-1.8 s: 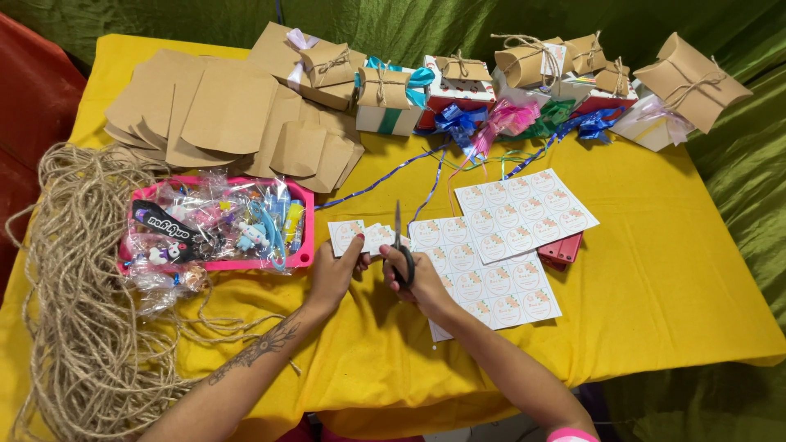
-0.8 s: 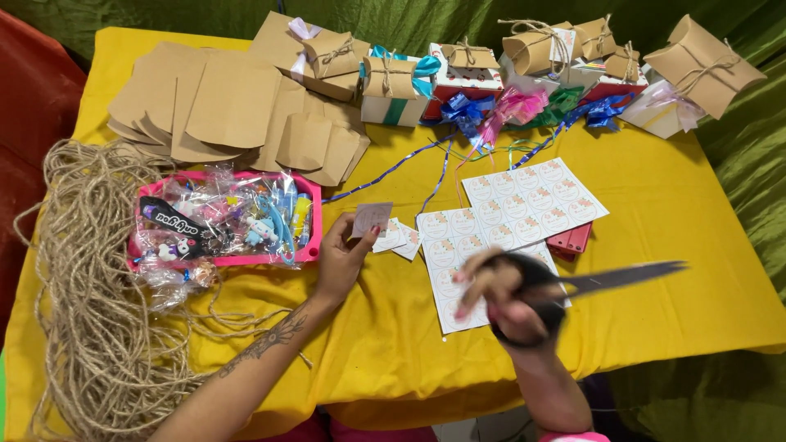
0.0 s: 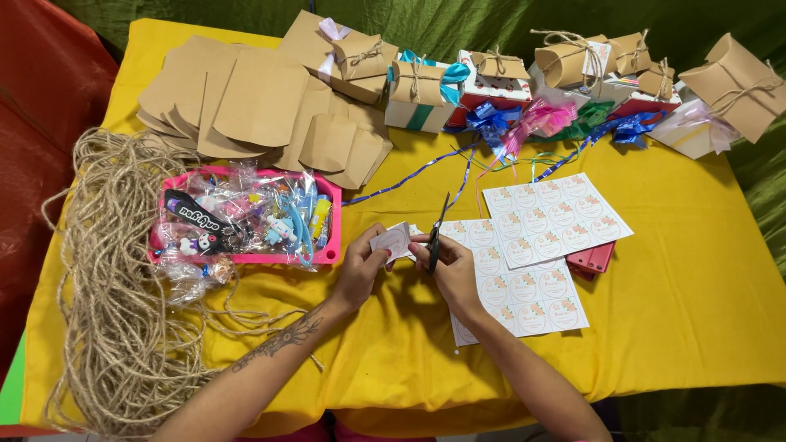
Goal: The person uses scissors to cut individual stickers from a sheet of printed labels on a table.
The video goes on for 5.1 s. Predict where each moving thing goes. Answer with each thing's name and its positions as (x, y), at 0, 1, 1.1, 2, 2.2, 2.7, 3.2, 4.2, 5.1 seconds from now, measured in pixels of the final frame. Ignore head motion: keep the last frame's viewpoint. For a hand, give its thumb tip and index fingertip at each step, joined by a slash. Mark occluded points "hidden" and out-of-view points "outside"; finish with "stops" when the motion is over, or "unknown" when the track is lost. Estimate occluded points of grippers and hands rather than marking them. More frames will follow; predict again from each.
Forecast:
black-handled scissors: (436, 236) (407, 270) (407, 269) (406, 269) (406, 268) (405, 267) stops
square printed sticker: (392, 242) (366, 224) (368, 226) (368, 228) (368, 228) (365, 228) (365, 225) (372, 232) (377, 237)
left hand: (390, 250)/(394, 251) (363, 239)/(378, 250) (366, 239)/(378, 249) (368, 243)/(379, 243) (367, 243)/(378, 243) (362, 232)/(383, 241) (367, 232)/(382, 244) (376, 232)/(392, 238) (382, 236)/(397, 242)
right hand: (408, 245)/(410, 240) (394, 281)/(397, 301) (395, 281)/(399, 302) (392, 282)/(404, 304) (393, 280)/(408, 302) (390, 276)/(411, 301) (386, 276)/(407, 302) (385, 271)/(407, 298) (386, 266)/(407, 297)

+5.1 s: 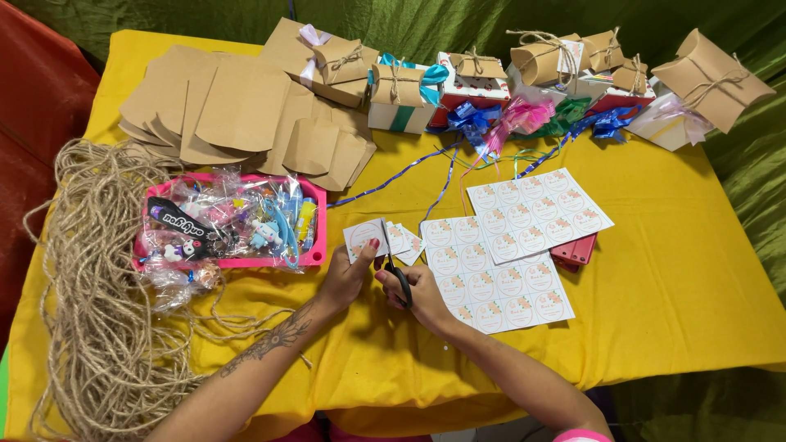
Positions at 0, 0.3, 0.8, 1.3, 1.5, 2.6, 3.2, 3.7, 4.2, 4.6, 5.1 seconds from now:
black-handled scissors: (393, 264) (394, 264) (393, 262) (400, 253) (419, 237) (394, 296) (446, 228) (423, 230) (417, 233) (428, 218) (423, 212)
square printed sticker: (365, 241) (365, 240) (365, 242) (357, 236) (359, 236) (355, 207) (382, 224) (389, 241) (393, 248) (396, 252) (403, 252)
thin white paper strip: hidden hidden hidden hidden hidden (355, 311) (347, 355) stops
left hand: (370, 240)/(385, 245) (371, 242)/(385, 243) (370, 242)/(385, 250) (366, 236)/(371, 247) (367, 235)/(371, 235) (353, 220)/(349, 208) (373, 223)/(381, 220) (393, 243)/(394, 223) (403, 273)/(390, 215) (406, 271)/(399, 226) (407, 270)/(405, 230)
right hand: (375, 270)/(397, 299) (376, 270)/(396, 298) (377, 267)/(397, 296) (389, 252)/(409, 286) (407, 235)/(409, 272) (367, 319)/(369, 307) (423, 223)/(420, 242) (405, 229)/(412, 234) (400, 237)/(414, 243) (411, 222)/(421, 217) (425, 224)/(432, 211)

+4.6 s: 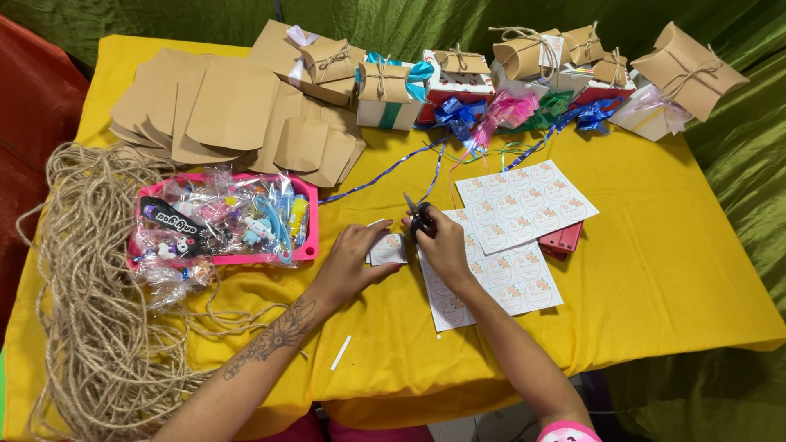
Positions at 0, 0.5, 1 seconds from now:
black-handled scissors: (418, 215) (413, 209) (403, 204)
right hand: (401, 220)/(411, 214) (415, 222)/(421, 208) (415, 215)/(419, 200)

